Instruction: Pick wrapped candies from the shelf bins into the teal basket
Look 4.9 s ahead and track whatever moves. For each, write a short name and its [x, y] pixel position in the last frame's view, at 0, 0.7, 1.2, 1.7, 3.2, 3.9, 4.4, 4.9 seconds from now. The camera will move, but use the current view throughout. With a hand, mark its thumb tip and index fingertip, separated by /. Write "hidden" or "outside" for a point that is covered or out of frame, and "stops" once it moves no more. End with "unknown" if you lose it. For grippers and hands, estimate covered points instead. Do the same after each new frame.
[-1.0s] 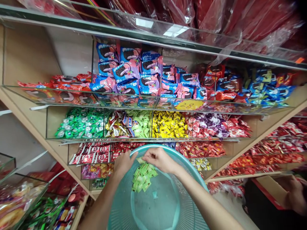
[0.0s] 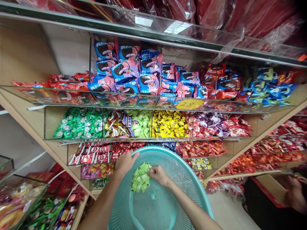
left hand: [138, 153]/[133, 155] [137, 152]/[133, 155] [135, 153]/[131, 156] [135, 154]/[130, 155] [136, 154]/[132, 156] [133, 155]/[128, 156] stops
right hand: [147, 173]/[153, 176] [150, 162]/[154, 169] [143, 134]/[142, 133] [144, 132]/[144, 132] [149, 158]/[154, 167] [142, 120]/[141, 120] [140, 119]/[140, 120] [139, 118]/[138, 117]

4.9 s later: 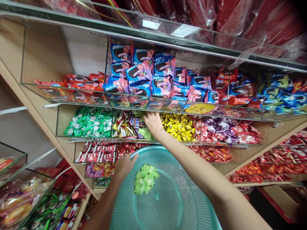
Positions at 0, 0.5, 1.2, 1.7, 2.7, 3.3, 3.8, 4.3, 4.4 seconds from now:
light green wrapped candy: hidden hidden [143, 147] [151, 172] hidden hidden hidden hidden hidden
light green wrapped candy: hidden hidden hidden hidden hidden hidden [148, 143] [153, 167] [151, 167]
right hand: [147, 119]/[145, 118] [148, 118]/[147, 119] [144, 152]/[140, 148] [151, 172]/[152, 175] [153, 140]/[147, 136] [150, 135]/[143, 128] [148, 145]/[143, 141] [155, 166]/[154, 168] [153, 168]/[152, 169]

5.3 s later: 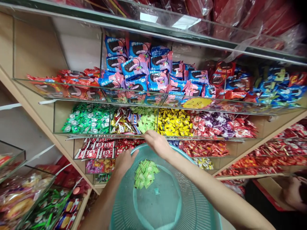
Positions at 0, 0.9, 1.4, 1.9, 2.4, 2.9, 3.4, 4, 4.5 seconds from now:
light green wrapped candy: hidden hidden [149, 161] [149, 171] [148, 168] hidden hidden hidden hidden
right hand: [146, 140]/[142, 139] [143, 125]/[145, 126] [153, 161]/[152, 162] [152, 171]/[151, 172] [151, 169]/[149, 169] [148, 140]/[147, 140] [141, 127]/[142, 126] [144, 120]/[144, 123] [150, 156]/[151, 158]

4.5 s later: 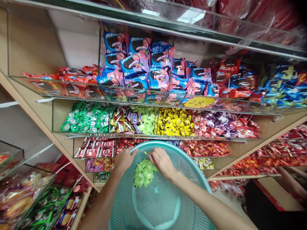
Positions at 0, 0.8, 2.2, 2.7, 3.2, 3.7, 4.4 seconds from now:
light green wrapped candy: [146, 154] [144, 166] hidden hidden hidden hidden hidden
light green wrapped candy: hidden hidden hidden [149, 157] [155, 164] hidden hidden
right hand: [150, 156]/[151, 158] [144, 169]/[147, 171] [147, 119]/[147, 121] [153, 155]/[154, 159] [155, 159]/[157, 163] [155, 156]/[159, 162] [149, 119]/[149, 120]

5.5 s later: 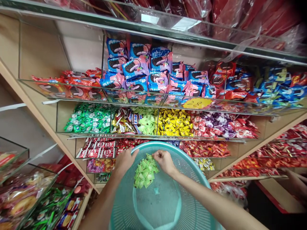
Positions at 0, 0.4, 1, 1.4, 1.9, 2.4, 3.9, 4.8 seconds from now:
teal plastic basket: [159, 191] [160, 191] [160, 191] [160, 192] [160, 191] [160, 191] [161, 194] [150, 192]
right hand: [153, 155]/[155, 160] [152, 157]/[155, 163] [150, 147]/[153, 151] [149, 119]/[149, 120] [150, 120]/[150, 122] [152, 150]/[153, 154] [157, 159]/[159, 165] [187, 172]/[184, 170]

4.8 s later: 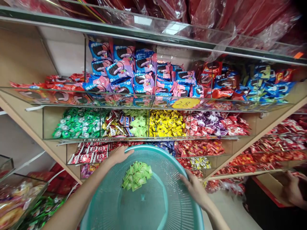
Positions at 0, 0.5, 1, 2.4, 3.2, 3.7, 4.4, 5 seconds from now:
teal plastic basket: [143, 196] [144, 192] [143, 182] [140, 182] [138, 192] [135, 202] [138, 203] [161, 194]
light green wrapped candy: hidden hidden hidden hidden [129, 170] [122, 183] hidden hidden
left hand: [134, 150]/[128, 153] [136, 147]/[132, 147] [134, 146]/[131, 146] [133, 147]/[129, 145] [127, 152]/[123, 153] [117, 161]/[114, 159] [120, 158]/[115, 159] [135, 157]/[128, 161]
right hand: [180, 173]/[177, 171] [176, 171]/[174, 168] [152, 135]/[150, 132] [141, 124]/[142, 126] [132, 171]/[136, 173] [125, 185]/[128, 186] [133, 151]/[134, 150] [138, 134]/[137, 135]

